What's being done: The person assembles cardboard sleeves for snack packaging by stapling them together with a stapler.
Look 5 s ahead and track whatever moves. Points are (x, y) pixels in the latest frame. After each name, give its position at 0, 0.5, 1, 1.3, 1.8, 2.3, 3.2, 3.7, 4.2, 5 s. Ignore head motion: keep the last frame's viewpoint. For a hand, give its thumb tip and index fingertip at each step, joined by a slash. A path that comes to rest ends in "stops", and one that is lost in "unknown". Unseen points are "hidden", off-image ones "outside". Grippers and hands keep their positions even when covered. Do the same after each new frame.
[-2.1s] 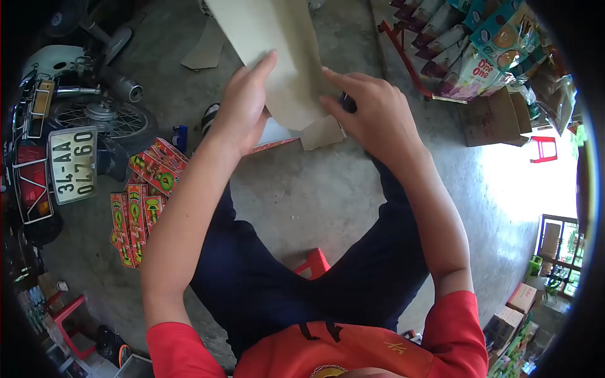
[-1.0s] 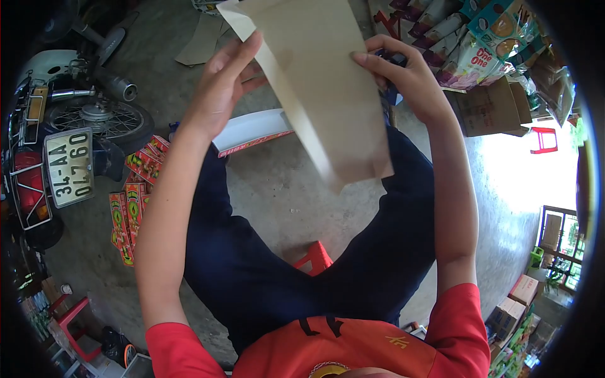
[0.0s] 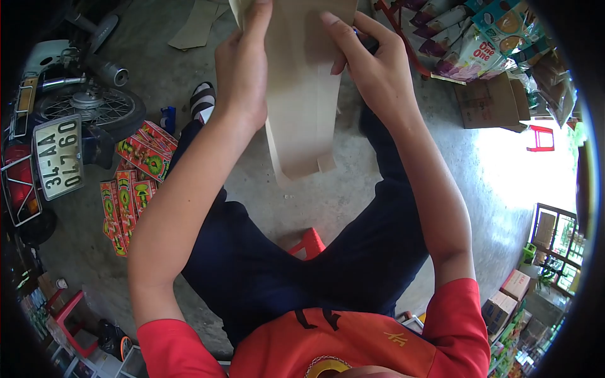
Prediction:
brown cardboard sleeve: (301, 76) (283, 60) (298, 71) (284, 71) (307, 61) (321, 46) (318, 65) (314, 57) (307, 61) (308, 59)
blue and black stapler: (367, 42) (310, 75) (327, 70) (356, 53) (364, 50) (362, 56) (382, 55) (373, 62) (364, 56) (372, 65)
left hand: outside outside (289, 16)/(300, 6) outside (286, 9)/(311, 12) (331, 29)/(326, 9) (299, 26)/(311, 32) (307, 28)/(307, 25) (272, 17)/(285, 19) (279, 33)/(281, 31)
right hand: (324, 29)/(331, 20) (282, 72)/outside (294, 66)/(327, 18) (323, 50)/(322, 42) (325, 36)/(326, 32) (329, 40)/(327, 34) (351, 32)/(349, 27) (335, 43)/(335, 24) (328, 44)/(331, 31) (338, 46)/(338, 33)

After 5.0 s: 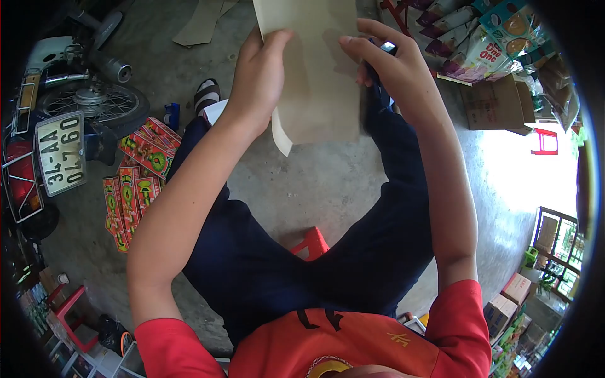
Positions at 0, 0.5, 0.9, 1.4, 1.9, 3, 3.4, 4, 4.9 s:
brown cardboard sleeve: (314, 57) (311, 40) (316, 28) (295, 37) (291, 35) (296, 30) (302, 15) (266, 6) (263, 44)
blue and black stapler: (380, 64) (369, 57) (358, 69) (365, 79) (359, 65) (375, 82) (366, 61) (329, 80) (369, 104)
left hand: (285, 29)/(287, 28) (293, 28)/(301, 21) (302, 33)/(308, 24) (265, 14)/(264, 7) (262, 11)/(264, 6) (261, 5)/(281, 9) (297, 16)/(295, 12) (249, 6)/(278, 9) unknown
right hand: (345, 44)/(345, 31) (331, 51)/(332, 29) (319, 59)/(319, 29) (325, 54)/(325, 35) (318, 63)/(323, 36) (349, 33)/(339, 29) (328, 55)/(327, 31) (302, 74)/(315, 25) (336, 58)/(319, 61)

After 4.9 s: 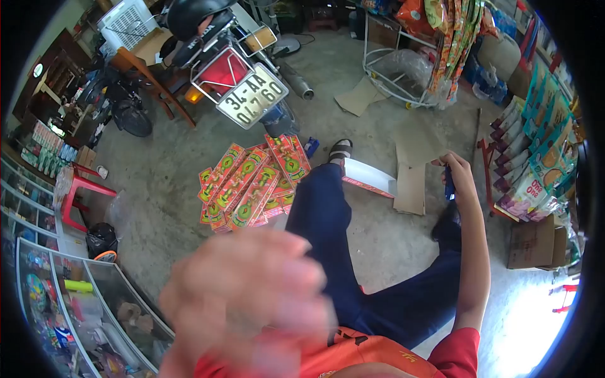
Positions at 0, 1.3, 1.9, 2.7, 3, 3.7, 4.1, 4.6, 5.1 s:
brown cardboard sleeve: (419, 137) (425, 137) (408, 142) (422, 175) (424, 176) (428, 189) (427, 192) (422, 196) (438, 180)
blue and black stapler: (449, 183) (465, 188) (461, 178) (463, 174) (459, 180) (460, 174) (459, 174) (456, 175) (453, 173)
left hand: (229, 350)/(297, 318) (385, 90)/(404, 110) (399, 120)/(396, 123) (426, 143)/(425, 132) (428, 150)/(432, 136) (428, 152)/(426, 141) (431, 152)/(430, 145) (429, 156)/(426, 158) (436, 182)/(433, 155)
right hand: (444, 156)/(436, 156) (469, 164)/(457, 150) (456, 179)/(451, 153) (455, 166)/(450, 151) (455, 164)/(448, 147) (447, 163)/(445, 158) (447, 164)/(450, 146) (443, 166)/(443, 161) (439, 171)/(439, 161)

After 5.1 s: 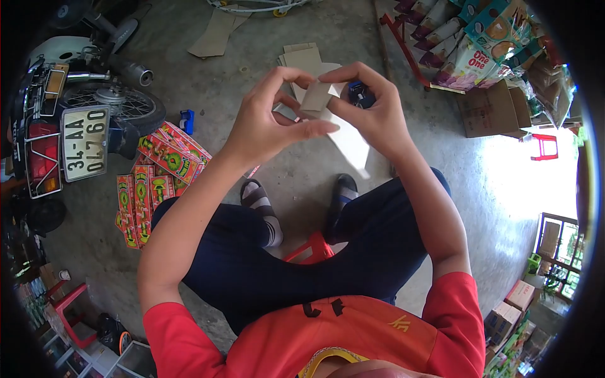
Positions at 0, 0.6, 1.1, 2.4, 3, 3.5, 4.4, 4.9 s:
brown cardboard sleeve: (336, 118) (328, 124) (315, 113) (322, 113) (321, 115) (324, 116) (326, 117) (330, 121)
blue and black stapler: (359, 94) (367, 102) (410, 143) (353, 120) (348, 118) (351, 116) (347, 119) (359, 109)
left hand: (332, 129)/(311, 80) (327, 135)/(327, 83) (312, 117)/(304, 64) (323, 132)/(332, 88) (324, 135)/(331, 88) (327, 132)/(334, 86) (327, 132)/(337, 87) (329, 140)/(346, 95)
right hand: (332, 102)/(326, 83) (343, 118)/(325, 92) (385, 140)/(387, 142) (348, 75)/(342, 109) (339, 73)/(337, 108) (350, 89)/(341, 64) (336, 78)/(335, 96) (369, 52)/(343, 90)

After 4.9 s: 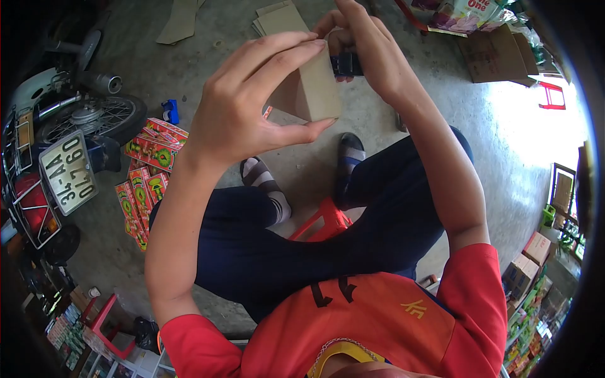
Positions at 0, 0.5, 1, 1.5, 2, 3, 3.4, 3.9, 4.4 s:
brown cardboard sleeve: (307, 87) (321, 91) (321, 93) (286, 62) (206, 62) (255, 76) (255, 74) (268, 79) (272, 87)
blue and black stapler: (346, 64) (355, 59) (345, 60) (344, 41) (299, 175) (347, 67) (346, 59) (337, 60) (339, 65)
left hand: (312, 111)/(321, 50) (321, 116)/(333, 65) (324, 119)/(309, 78) (303, 96)/(278, 29) (133, 25)/(197, 14) (287, 90)/(273, 40) (285, 80)/(264, 20) (274, 58)/outside (268, 57)/(277, 8)
right hand: outside/(321, 43) outside/(343, 30) outside/(339, 31) (300, 50)/(297, 38) (297, 175)/(270, 169) (307, 93)/(280, 0) (306, 84)/(282, 41) (298, 80)/(287, 29) (295, 73)/(301, 34)

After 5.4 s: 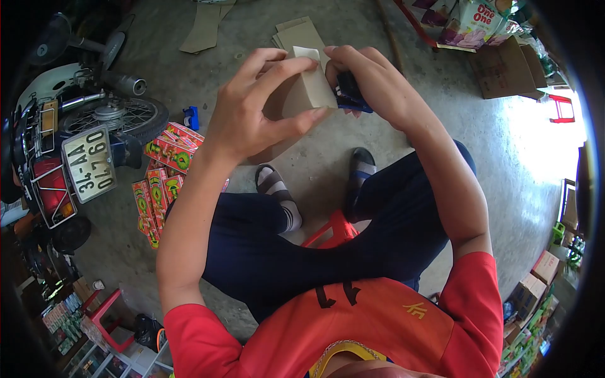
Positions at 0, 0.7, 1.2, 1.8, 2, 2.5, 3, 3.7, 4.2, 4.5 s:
brown cardboard sleeve: (298, 94) (307, 92) (310, 96) (323, 107) (323, 105) (318, 133) (325, 102) (320, 106) (320, 110) (310, 100)
blue and black stapler: (350, 93) (345, 93) (355, 79) (364, 74) (361, 74) (352, 73) (360, 75) (356, 78) stops
left hand: (314, 112)/(309, 65) (324, 115)/(322, 63) (317, 125)/(320, 65) (325, 138)/(336, 80) (326, 133)/(335, 76) (277, 75)/(302, 50) (329, 135)/(326, 59) (327, 140)/(325, 64) (328, 141)/(331, 69) (318, 130)/(314, 58)
right hand: (333, 48)/(336, 86) (337, 63)/(330, 63) (349, 24)/(330, 49) (359, 21)/(337, 40) (360, 21)/(334, 37) (358, 21)/(328, 28) (357, 27)/(341, 34) (350, 26)/(334, 38) (356, 31)/(337, 41) (343, 26)/(327, 45)

